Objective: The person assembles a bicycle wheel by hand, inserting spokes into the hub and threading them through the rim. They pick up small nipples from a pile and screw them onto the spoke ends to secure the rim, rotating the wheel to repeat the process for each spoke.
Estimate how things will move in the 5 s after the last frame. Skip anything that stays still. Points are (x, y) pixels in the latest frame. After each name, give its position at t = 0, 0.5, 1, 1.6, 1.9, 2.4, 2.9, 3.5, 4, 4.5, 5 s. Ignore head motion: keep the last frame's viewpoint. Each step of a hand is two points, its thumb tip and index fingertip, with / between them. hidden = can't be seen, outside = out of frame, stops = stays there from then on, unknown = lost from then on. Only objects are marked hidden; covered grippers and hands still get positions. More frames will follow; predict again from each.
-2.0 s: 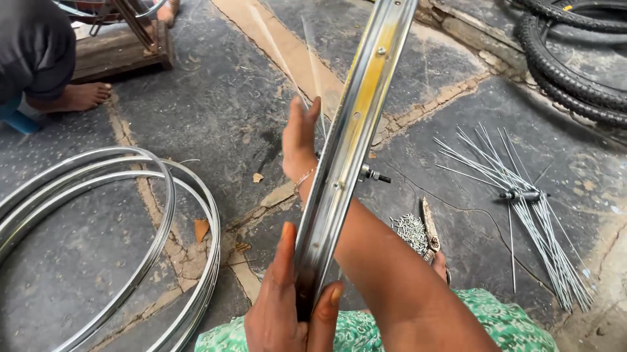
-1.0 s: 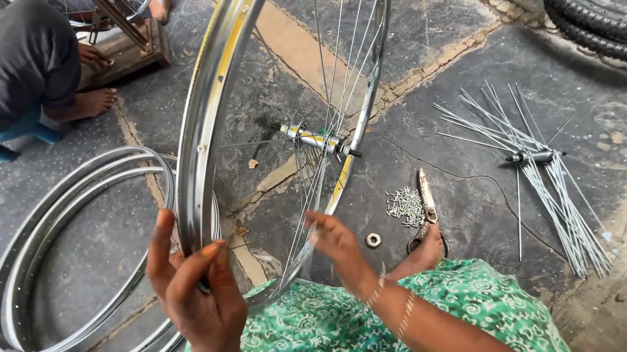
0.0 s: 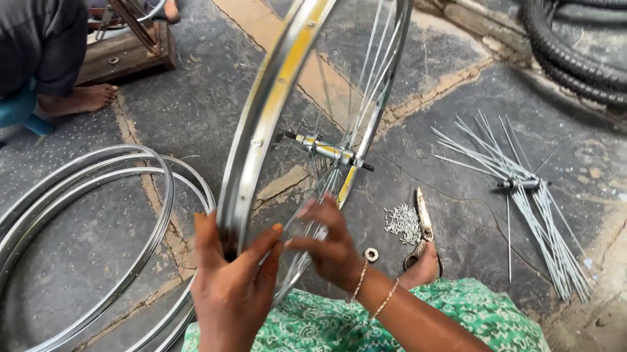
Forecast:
partly laced silver bicycle wheel: (318, 150) (322, 157) (324, 158) (318, 156) (329, 153) (321, 148) (349, 146) (309, 168) (270, 209) (261, 212) (264, 208)
small silver spoke nipple: hidden hidden hidden hidden hidden hidden hidden (347, 249) (271, 285) hidden hidden
left hand: (280, 247)/(274, 226) (270, 267)/(269, 226) (283, 273)/(293, 237) (283, 268)/(297, 253) (288, 269)/(290, 275) (282, 274)/(279, 274) (292, 296)/(293, 261) (305, 274)/(315, 243) (305, 281)/(316, 243) (297, 284)/(311, 245) (297, 287)/(311, 277)
right hand: (297, 243)/(283, 250) (317, 199)/(313, 202) (319, 212)/(316, 212) (317, 252)/(323, 234) (293, 270)/(291, 252) (383, 196)/(383, 189) (389, 210)/(391, 209) (368, 244)/(353, 228) (288, 284)/(249, 252) (290, 287)/(244, 255) (278, 304)/(239, 263)

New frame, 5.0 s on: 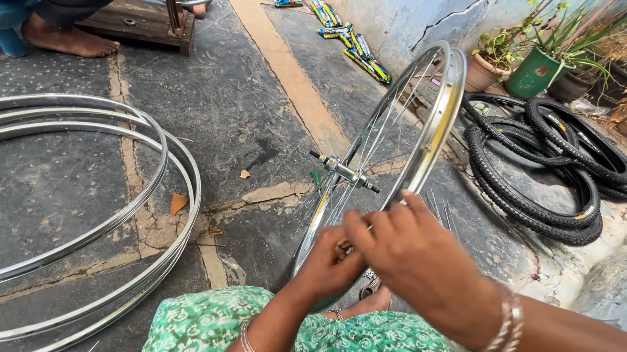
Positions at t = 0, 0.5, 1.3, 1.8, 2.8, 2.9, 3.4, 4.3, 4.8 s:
partly laced silver bicycle wheel: (372, 174) (372, 171) (391, 160) (389, 149) (404, 146) (404, 145) (402, 145) (399, 148) (394, 150)
left hand: (371, 246)/(379, 242) (359, 246)/(360, 247) (359, 219)/(361, 202) (359, 217)/(366, 199) (359, 210)/(372, 192) (362, 211)/(371, 192) (361, 210)/(365, 194) (369, 210)/(365, 198) (362, 210)/(371, 191)
right hand: (377, 246)/(353, 208) (361, 248)/(350, 209) (377, 214)/(371, 196) (353, 205)/(358, 195) (398, 162)/(372, 151) stops

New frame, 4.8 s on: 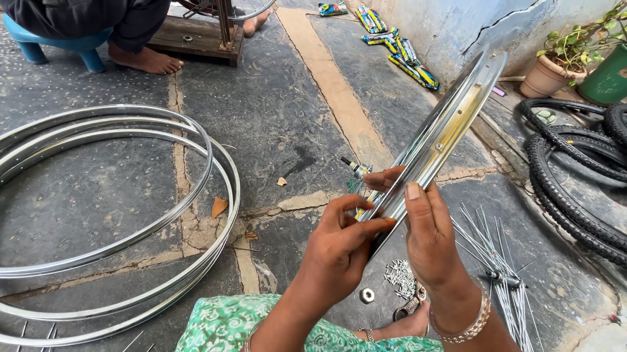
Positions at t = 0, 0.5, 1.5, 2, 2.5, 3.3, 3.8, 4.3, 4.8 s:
partly laced silver bicycle wheel: (413, 171) (414, 173) (404, 180) (413, 173) (413, 169) (401, 161) (395, 163) (395, 170) (403, 172)
left hand: (375, 233)/(384, 214) (375, 230)/(389, 210) (326, 236)/(339, 241) (364, 264)/(373, 232) (364, 251)/(372, 223) (328, 225)/(330, 211) (328, 226)/(333, 212) (334, 229)/(338, 217) (344, 241)/(349, 228)
right hand: (417, 186)/(389, 172) (415, 184)/(390, 172) (430, 162)/(404, 155) (441, 161)/(424, 156) (448, 147)/(431, 141) (348, 228)/(339, 221) (350, 230)/(339, 223) (359, 230)/(345, 222) (421, 230)/(419, 215)

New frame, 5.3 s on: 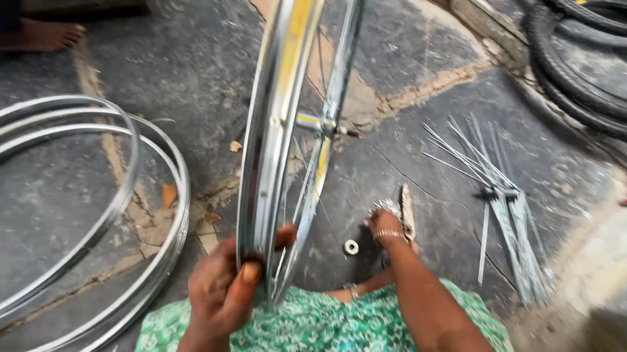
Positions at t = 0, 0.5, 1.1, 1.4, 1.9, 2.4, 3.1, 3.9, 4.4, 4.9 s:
partly laced silver bicycle wheel: (299, 127) (291, 118) (286, 159) (247, 191) (236, 194) (240, 188) (258, 181) (262, 177) (269, 163) (265, 159)
small silver spoke nipple: hidden hidden (307, 290) (246, 291) hidden hidden hidden hidden hidden hidden
left hand: (249, 263)/(266, 231) (234, 254)/(248, 228) (277, 255)/(282, 229) (282, 260)/(289, 238) (281, 266)/(287, 234) (285, 265)/(289, 236) (292, 276)/(288, 238) (277, 277)/(277, 236) (254, 286)/(244, 279) (253, 276)/(247, 270)
right hand: (367, 220)/(372, 217) (367, 210)/(373, 207) (327, 301)/(314, 283) (269, 299)/(238, 267) (261, 292)/(228, 248) (277, 292)/(232, 246) (262, 296)/(242, 268) (250, 291)/(239, 273) (285, 255)/(267, 233) (273, 259)/(227, 220)

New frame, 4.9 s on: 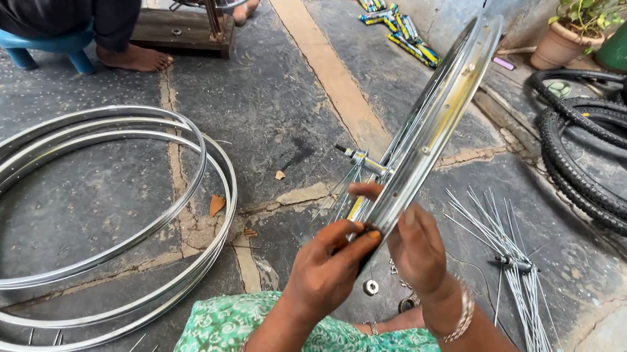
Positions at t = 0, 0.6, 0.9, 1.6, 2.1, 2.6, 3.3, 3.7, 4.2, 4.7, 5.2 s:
partly laced silver bicycle wheel: (404, 156) (407, 163) (410, 159) (411, 157) (418, 157) (423, 156) (422, 161) (422, 160) (420, 161) (414, 157) (393, 163)
small silver spoke nipple: hidden hidden hidden (389, 237) (390, 238) (390, 238) hidden hidden hidden (390, 208) (376, 195)
left hand: (360, 246)/(368, 233) (363, 245)/(369, 229) (373, 248)/(379, 235) (383, 251)/(387, 232) (381, 247)/(383, 230) (381, 250)/(385, 232) (377, 246)/(389, 230) (375, 243)/(386, 227) (369, 242)/(381, 225) (365, 257)/(353, 220) (367, 250)/(345, 211)
right hand: (404, 219)/(364, 193) (400, 206)/(361, 196) (412, 210)/(374, 199) (423, 209)/(384, 194) (419, 209)/(380, 196) (421, 210)/(384, 195) (420, 211)/(382, 197) (419, 209)/(382, 195) (417, 204)/(384, 188) (409, 190)/(381, 177) (346, 260)/(353, 240)

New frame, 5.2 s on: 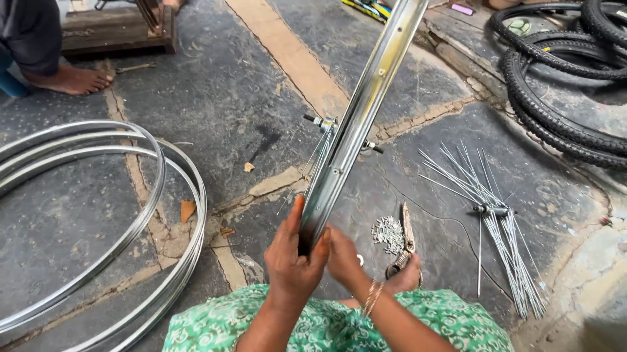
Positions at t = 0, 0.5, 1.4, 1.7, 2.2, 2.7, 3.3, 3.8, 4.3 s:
partly laced silver bicycle wheel: (348, 135) (357, 133) (347, 138) (342, 139) (341, 138) (344, 143) (345, 132) (339, 145) (354, 140)
small silver spoke nipple: (336, 171) (347, 173) (338, 161) (332, 159) (329, 166) (333, 164) (329, 161) (295, 153) (290, 128)
left hand: (328, 231)/(297, 196) (332, 233)/(302, 195) (323, 226)/(293, 187) (319, 228)/(289, 189) (317, 228)/(289, 190) (319, 231)/(291, 191) (315, 231)/(288, 192) (298, 222)/(265, 186) (277, 204)/(271, 172)
right hand: (323, 240)/(327, 219) (308, 244)/(312, 240) (320, 182)/(317, 183) (297, 180)/(297, 168) (290, 118)/(330, 98) (319, 179)/(306, 183) (302, 164)/(318, 146) (334, 206)/(335, 196) (340, 213)/(329, 179)

